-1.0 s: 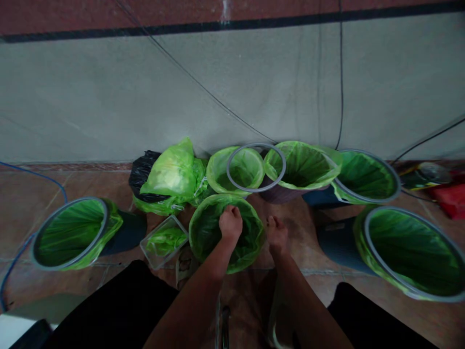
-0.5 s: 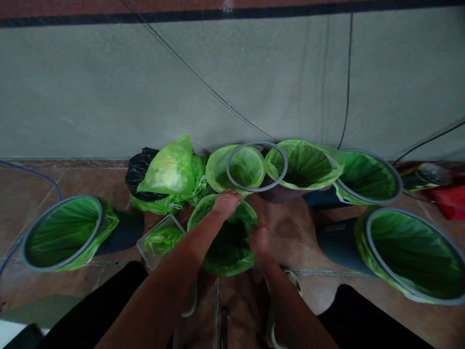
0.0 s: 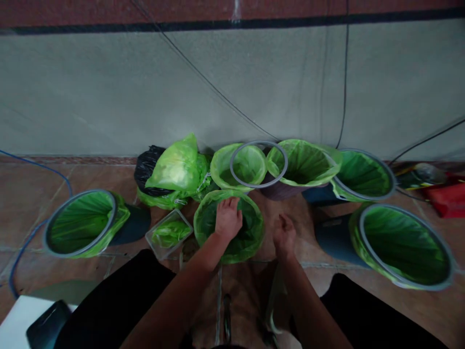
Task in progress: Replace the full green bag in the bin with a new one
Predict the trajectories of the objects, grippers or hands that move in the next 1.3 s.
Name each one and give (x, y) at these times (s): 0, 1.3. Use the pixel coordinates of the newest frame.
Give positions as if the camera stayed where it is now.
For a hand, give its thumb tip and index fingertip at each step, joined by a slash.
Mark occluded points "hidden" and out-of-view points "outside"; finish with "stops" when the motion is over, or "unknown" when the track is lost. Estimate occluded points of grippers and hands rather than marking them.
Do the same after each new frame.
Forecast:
gray plastic bin rim ring: (259, 164) (244, 186)
left hand: (240, 213)/(241, 201) (194, 205)/(204, 204)
right hand: (274, 219)/(276, 215) (269, 206)/(267, 211)

